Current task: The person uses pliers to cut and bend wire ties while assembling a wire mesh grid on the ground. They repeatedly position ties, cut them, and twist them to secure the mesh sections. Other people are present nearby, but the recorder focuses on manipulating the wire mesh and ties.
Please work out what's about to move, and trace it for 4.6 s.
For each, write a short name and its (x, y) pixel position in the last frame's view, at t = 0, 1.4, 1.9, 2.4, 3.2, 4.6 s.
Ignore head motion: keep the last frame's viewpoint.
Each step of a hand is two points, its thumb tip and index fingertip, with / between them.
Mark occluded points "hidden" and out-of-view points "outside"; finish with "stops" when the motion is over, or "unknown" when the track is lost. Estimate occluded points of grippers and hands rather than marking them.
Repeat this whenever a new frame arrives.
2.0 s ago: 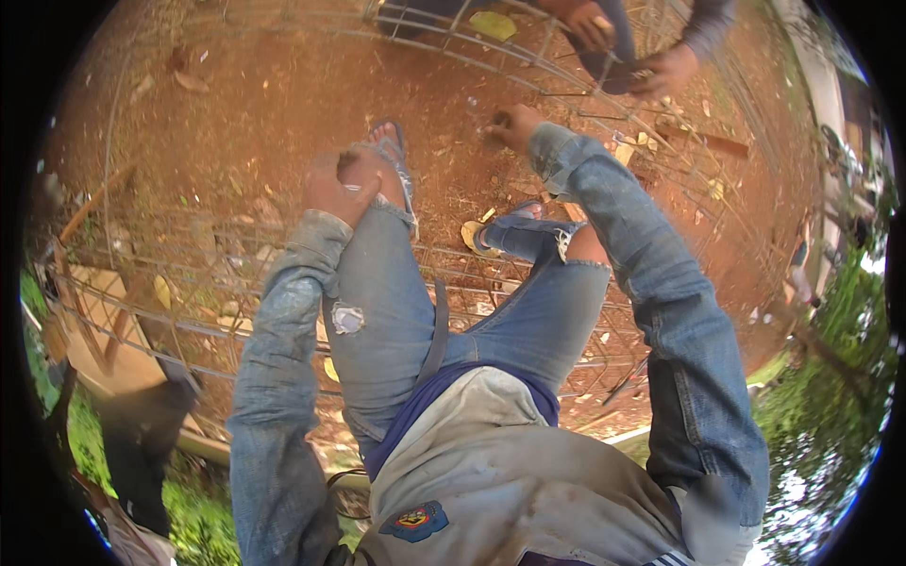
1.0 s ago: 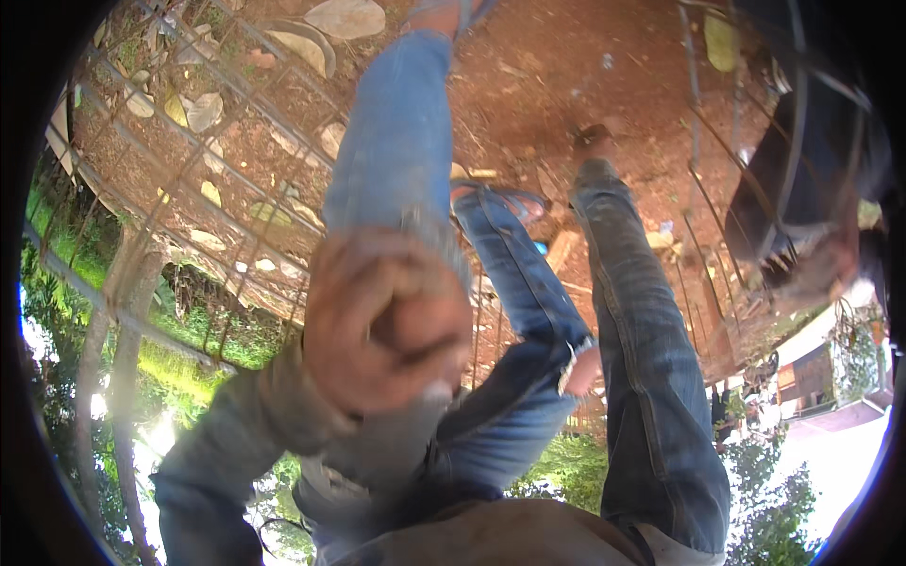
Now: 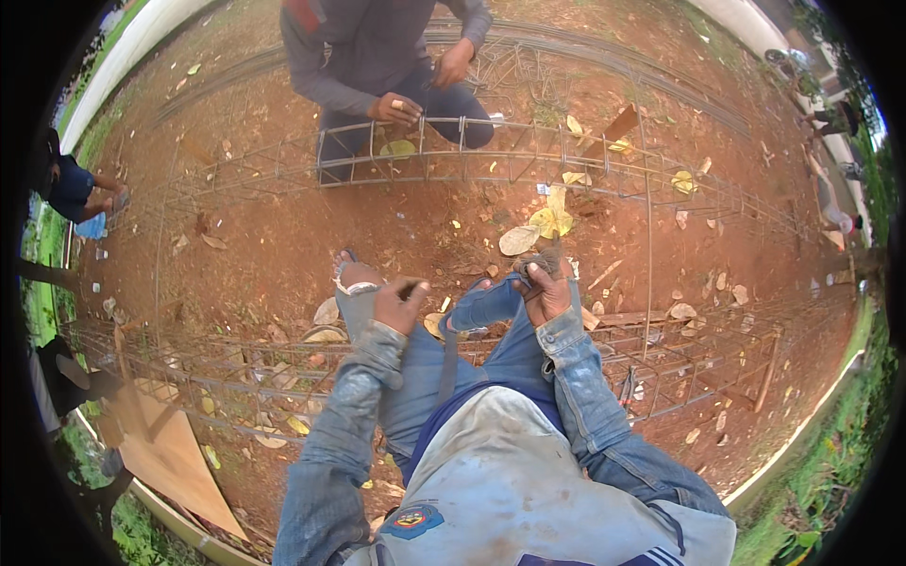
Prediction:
thin metal tie wire: (531, 272) (455, 359) (430, 311) (457, 392) (432, 318) (430, 320)
left hand: (421, 288)/(420, 283) (447, 355)/(452, 354) (413, 299)/(416, 298) (448, 399)/(451, 392) (409, 288)/(418, 283) (403, 286)/(408, 287)
right hand: (530, 267)/(537, 250) (481, 396)/(460, 397) (445, 344)/(442, 314) (467, 385)/(452, 412) (439, 344)/(429, 334) (460, 334)/(452, 336)

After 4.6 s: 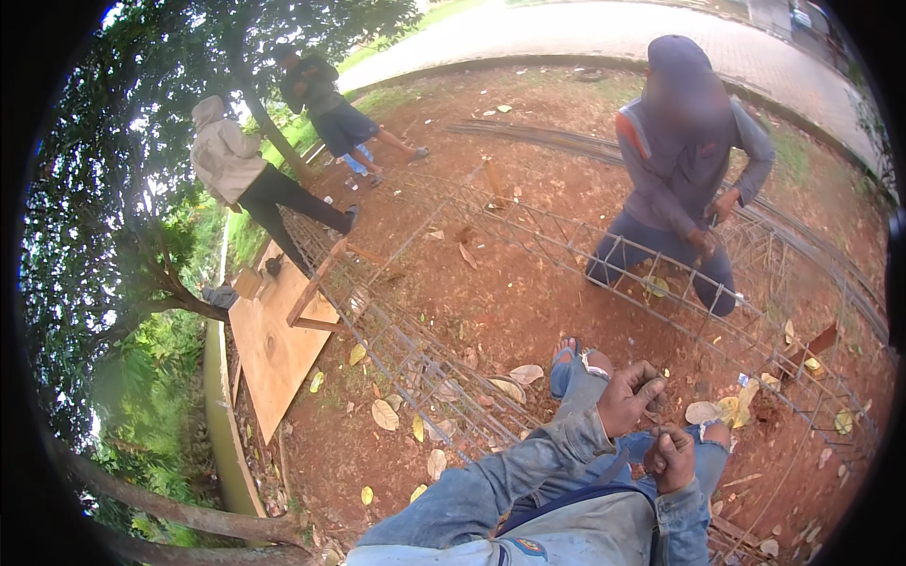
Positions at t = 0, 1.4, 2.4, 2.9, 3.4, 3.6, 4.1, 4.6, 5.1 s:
thin metal tie wire: (657, 417) (653, 432) (643, 430) (681, 426) (666, 426) (661, 426) (648, 426) stops
left hand: (662, 384)/(661, 387) (479, 496)/(473, 494) (570, 400)/(567, 392) (673, 371)/(652, 346) (589, 470)/(482, 399) (688, 374)/(644, 311) (661, 418)/(661, 420) (650, 412)/(653, 413) (655, 418)/(653, 417)
right hand: (665, 438)/(654, 439) (652, 439)/(650, 436) (643, 434)/(643, 430) (690, 421)/(684, 421) (693, 421)/(687, 422) (691, 422)/(685, 422) (664, 428)/(658, 428) (650, 428)/(647, 425) (651, 427)/(644, 435)

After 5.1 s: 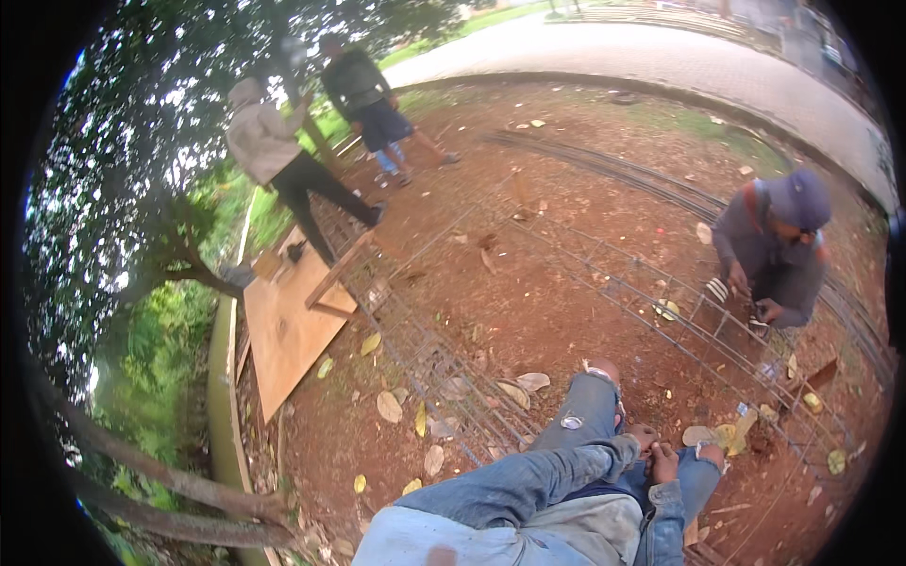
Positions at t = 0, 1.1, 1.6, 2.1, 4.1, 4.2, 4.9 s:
thin metal tie wire: (653, 444) (673, 437) (679, 429) (693, 433) (664, 424) (665, 424) (658, 420)
left hand: (662, 435)/(660, 435) (678, 416)/(680, 419) (688, 419)/(691, 415) (702, 416)/(709, 423) (660, 406)/(667, 406) (660, 406)/(668, 406) (652, 389)/(658, 386)
right hand: (658, 442)/(651, 450) (676, 443)/(665, 443) (667, 452)/(670, 431) (698, 453)/(674, 460) (668, 438)/(667, 438) stops

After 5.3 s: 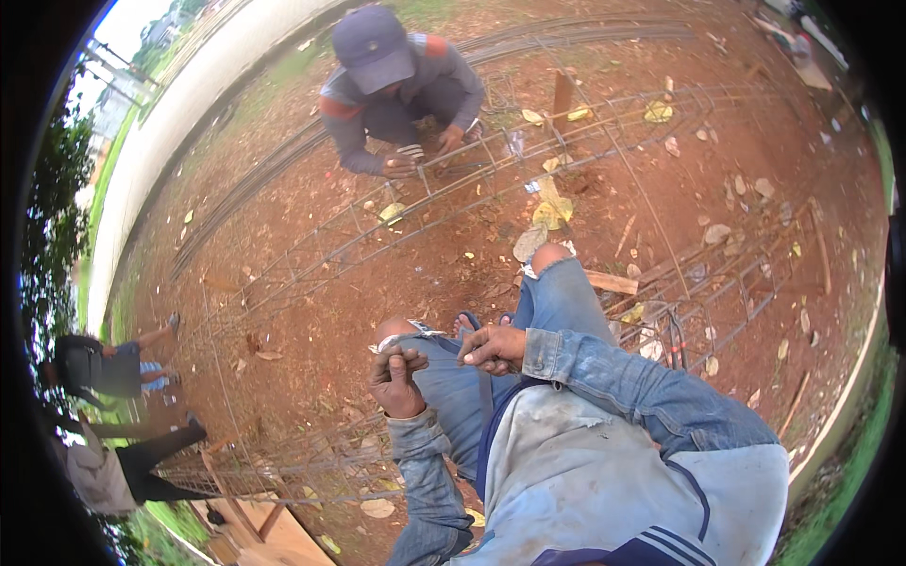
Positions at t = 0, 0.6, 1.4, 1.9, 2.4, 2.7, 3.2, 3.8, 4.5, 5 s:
thin metal tie wire: (446, 355) (450, 331) (458, 321) (465, 325) (455, 330) (468, 324) (467, 331) (444, 336) (443, 338) (441, 351)
left hand: (393, 357)/(398, 349) (411, 320)/(413, 312) (425, 311)/(420, 309) (436, 314)/(434, 312) (420, 316)/(420, 315) (431, 312)/(432, 309) (425, 317)/(428, 314) (404, 326)/(402, 323) (394, 325)/(397, 323) (394, 335)/(397, 328)
right hand: (469, 362)/(463, 366) (470, 332)/(464, 328) (479, 321)/(473, 317) (484, 323)/(480, 320) (477, 331)/(472, 328) (484, 325)/(480, 323) (485, 329)/(483, 328) (466, 337)/(460, 336) (466, 339)/(455, 331) (470, 352)/(457, 357)

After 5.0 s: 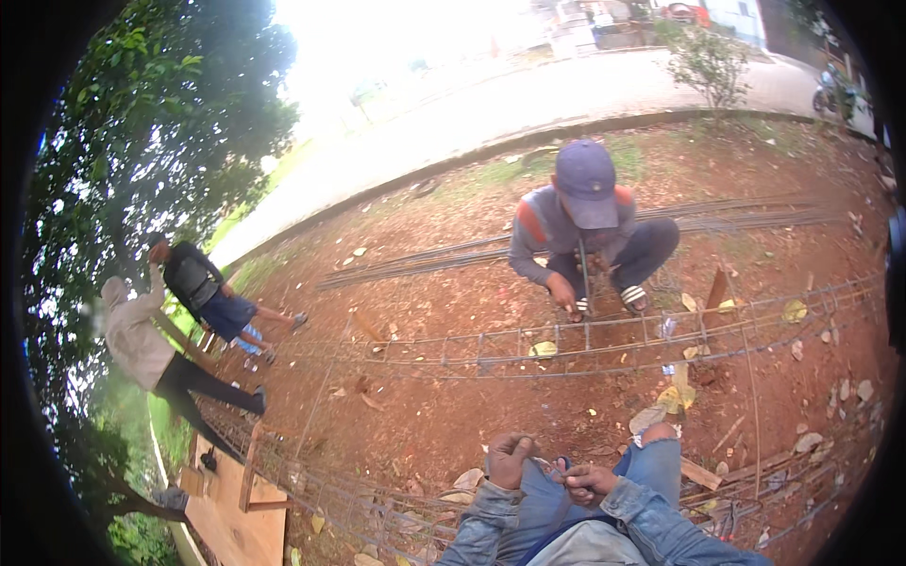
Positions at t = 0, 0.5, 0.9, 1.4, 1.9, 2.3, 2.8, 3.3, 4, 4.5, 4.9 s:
thin metal tie wire: (552, 468) (551, 465) (542, 456) (570, 445) (600, 433) (603, 425) (597, 424) (605, 443) (602, 446) (597, 446) (636, 384)
left hand: (526, 441)/(530, 437) (518, 435)/(524, 437) (489, 432)/(498, 439) (536, 426)/(538, 420) (579, 455)/(580, 454) (579, 451)/(582, 452) (589, 455)/(590, 459) (595, 445)/(598, 448) (590, 443)/(593, 447) (584, 447)/(586, 451) (579, 455)/(580, 458)
right hand: (572, 479)/(559, 479) (567, 482)/(554, 483) (556, 480)/(552, 467) (584, 457)/(581, 447) (606, 432)/(603, 427) (611, 425)/(608, 422) (603, 428)/(599, 424) (618, 442)/(616, 440) (616, 448)/(613, 445) (607, 448)/(601, 443) (639, 383)/(637, 379)

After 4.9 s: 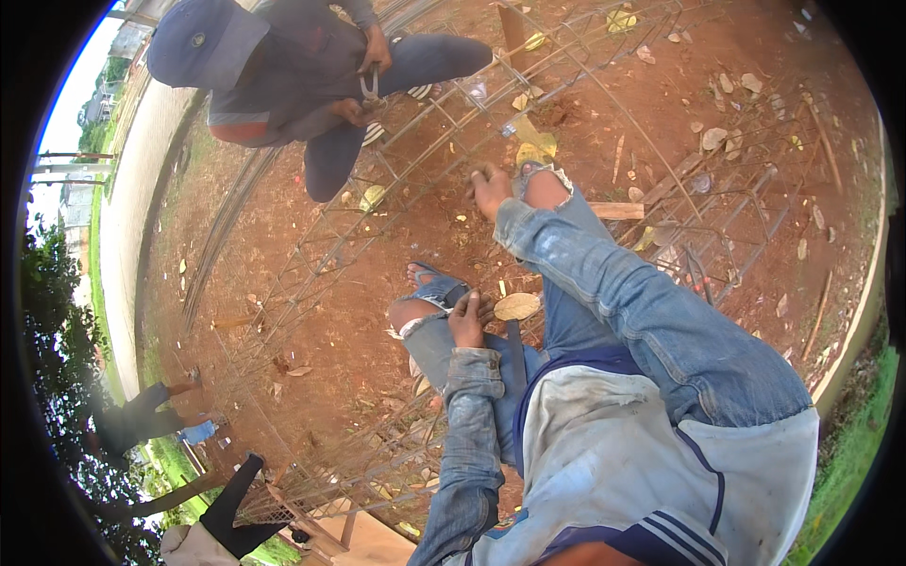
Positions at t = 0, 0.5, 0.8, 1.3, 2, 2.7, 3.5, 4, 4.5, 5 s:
thin metal tie wire: (471, 180) (461, 138) (460, 135) (471, 164) (485, 221) (429, 185) (411, 191) stops
left hand: (472, 295)/(477, 293) (475, 301)/(478, 301) (482, 298)/(485, 298) (481, 295)/(483, 296) (483, 286)/(486, 284) (383, 225)/(384, 226) (406, 202)/(397, 188) (398, 195)/(402, 194) (402, 186)/(401, 186) (404, 203)/(401, 191)
right hand: (474, 176)/(469, 174) (461, 138)/(459, 137) (462, 140)/(462, 139) (472, 166)/(474, 167) (492, 229)/(492, 223) (434, 187)/(432, 183) (415, 189)/(411, 184) (416, 193)/(410, 183) (419, 192)/(410, 189) (425, 202)/(427, 202)

